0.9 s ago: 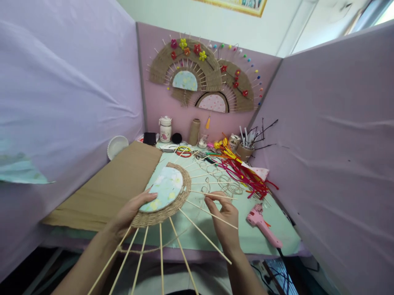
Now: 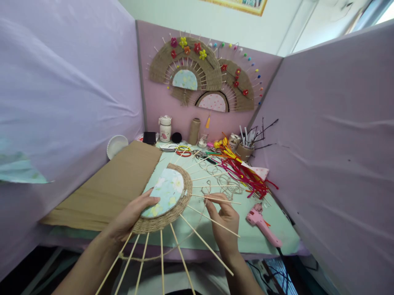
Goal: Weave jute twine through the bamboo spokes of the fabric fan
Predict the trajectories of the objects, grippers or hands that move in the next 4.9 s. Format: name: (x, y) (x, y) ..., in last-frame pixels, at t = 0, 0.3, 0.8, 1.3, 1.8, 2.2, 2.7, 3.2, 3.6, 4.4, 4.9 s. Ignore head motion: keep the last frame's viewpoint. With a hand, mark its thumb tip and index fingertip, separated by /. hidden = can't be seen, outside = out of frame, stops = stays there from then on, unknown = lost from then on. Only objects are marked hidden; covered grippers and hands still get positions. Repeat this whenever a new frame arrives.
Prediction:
pink hot glue gun: (262, 224) (262, 224) (262, 224) (259, 220) (282, 211) (242, 203) (239, 200) (239, 200) (239, 199) (282, 200) (263, 215)
left hand: (162, 197)/(165, 187) (162, 196)/(164, 186) (167, 195)/(167, 184) (171, 195)/(170, 183) (172, 197)/(172, 185) stops
right hand: (207, 200)/(204, 199) (207, 201)/(204, 199) (231, 204)/(230, 199) (253, 221)/(259, 219) (279, 219)/(268, 213) (246, 208)/(237, 216) (242, 205)/(237, 217) (242, 204)/(238, 217) (242, 205)/(238, 218) (282, 210)/(272, 208) (258, 213)/(267, 216)

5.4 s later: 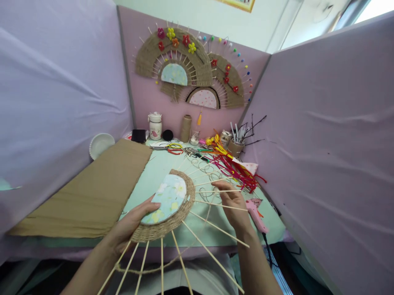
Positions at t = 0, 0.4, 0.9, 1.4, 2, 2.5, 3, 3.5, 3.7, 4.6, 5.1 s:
fabric fan with bamboo spokes: (173, 209) (174, 210) (173, 209) (171, 208) (169, 202) (178, 193) stops
left hand: (164, 203)/(165, 192) (165, 204)/(167, 193) (164, 204)/(166, 192) (163, 203)/(164, 191) (160, 196)/(164, 194) (170, 188)/(175, 183) (172, 191)/(177, 188) stops
right hand: (220, 190)/(215, 185) (213, 189)/(211, 190) (212, 190)/(209, 192) (209, 190)/(207, 192) (212, 187)/(210, 181) (219, 180)/(219, 174) (212, 187)/(215, 180) (215, 187)/(216, 187) (215, 187)/(215, 187) (215, 188)/(215, 189) (225, 193)/(225, 185)

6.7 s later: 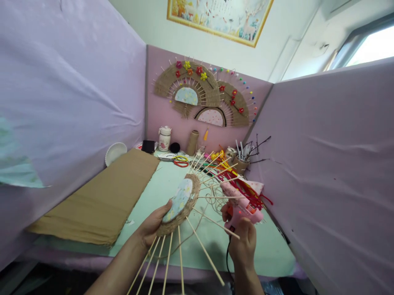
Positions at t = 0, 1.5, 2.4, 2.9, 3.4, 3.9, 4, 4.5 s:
fabric fan with bamboo spokes: (183, 206) (184, 208) (184, 208) (184, 208) (184, 208) (184, 210) (184, 210) (177, 217)
pink hot glue gun: (241, 206) (233, 206) (232, 207) (232, 207) (232, 207) (256, 215) (261, 228) (267, 238)
left hand: (177, 201)/(187, 203) (178, 203)/(190, 207) (178, 203)/(191, 206) (177, 202)/(188, 209) (178, 203)/(190, 208) (177, 203)/(189, 209) (177, 202)/(187, 207) (170, 208)/(175, 209)
right hand: (243, 214)/(224, 212) (234, 214)/(221, 213) (234, 214)/(221, 214) (233, 215)/(221, 214) (234, 214)/(221, 215) (254, 218)/(254, 225) (257, 227)/(262, 236) (232, 221)/(231, 206)

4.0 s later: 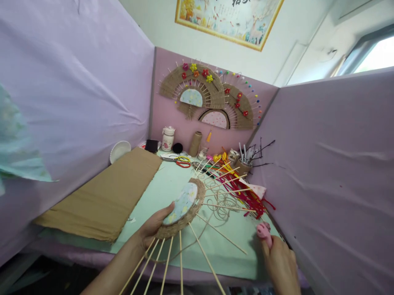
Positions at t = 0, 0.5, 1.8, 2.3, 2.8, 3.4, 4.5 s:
fabric fan with bamboo spokes: (186, 211) (179, 217) (164, 226) (167, 228) (167, 227) (168, 223) (169, 225)
pink hot glue gun: (264, 233) (270, 240) stops
loose jute twine: (220, 202) (220, 202) (229, 202) (220, 203) (216, 204) (221, 205) (218, 205)
left hand: (179, 202)/(189, 208) (172, 207)/(176, 209) (157, 214)/(161, 219) (160, 214)/(164, 219) (159, 214)/(166, 219) (162, 211)/(166, 214) (164, 214)/(165, 216)
right hand: (259, 232)/(264, 241) (234, 224)/(233, 209) (240, 207)/(242, 204) (221, 201)/(222, 201) (211, 200)/(212, 201) (218, 213)/(216, 214) (210, 216)/(208, 219)

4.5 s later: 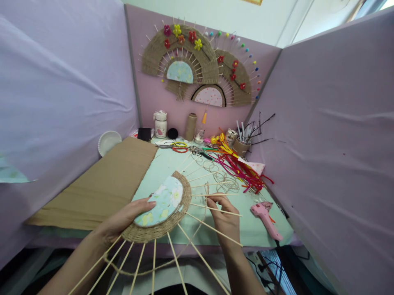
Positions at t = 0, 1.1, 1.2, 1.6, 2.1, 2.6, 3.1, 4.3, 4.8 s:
fabric fan with bamboo spokes: (166, 211) (166, 212) (166, 212) (166, 212) (165, 211) (167, 213) (169, 216) (170, 220) (170, 220)
left hand: (159, 202)/(162, 203) (159, 204)/(161, 204) (159, 204)/(161, 205) (158, 203)/(163, 202) (158, 202)/(160, 203) (161, 204)/(162, 206) (162, 206)/(163, 209) (163, 211)/(165, 213) (163, 211)/(165, 213)
right hand: (208, 198)/(206, 200) (208, 200)/(207, 200) (209, 201)/(207, 200) (209, 200)/(206, 200) (209, 200)/(208, 201) (211, 199)/(211, 194) (216, 202)/(214, 202) (219, 205)/(215, 206) (219, 205)/(215, 207)

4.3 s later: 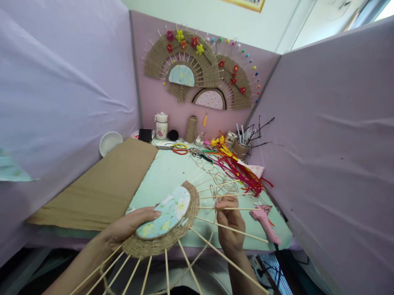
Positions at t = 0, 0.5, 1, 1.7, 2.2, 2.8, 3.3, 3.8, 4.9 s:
fabric fan with bamboo spokes: (169, 221) (169, 221) (169, 221) (169, 221) (167, 216) (175, 196) (178, 197) (180, 201) (176, 198)
left hand: (163, 212)/(164, 214) (163, 212)/(164, 214) (161, 211)/(163, 213) (161, 212)/(162, 212) (160, 207)/(164, 210) (167, 190)/(172, 185) (172, 191)/(177, 188) (173, 194)/(178, 192) (169, 194)/(174, 191)
right hand: (218, 207)/(215, 208) (218, 208)/(215, 209) (216, 208)/(217, 203) (217, 208)/(215, 210) (218, 206)/(225, 191) (227, 197)/(221, 209) (229, 193)/(222, 203) (210, 190)/(216, 177) (225, 177)/(223, 179)

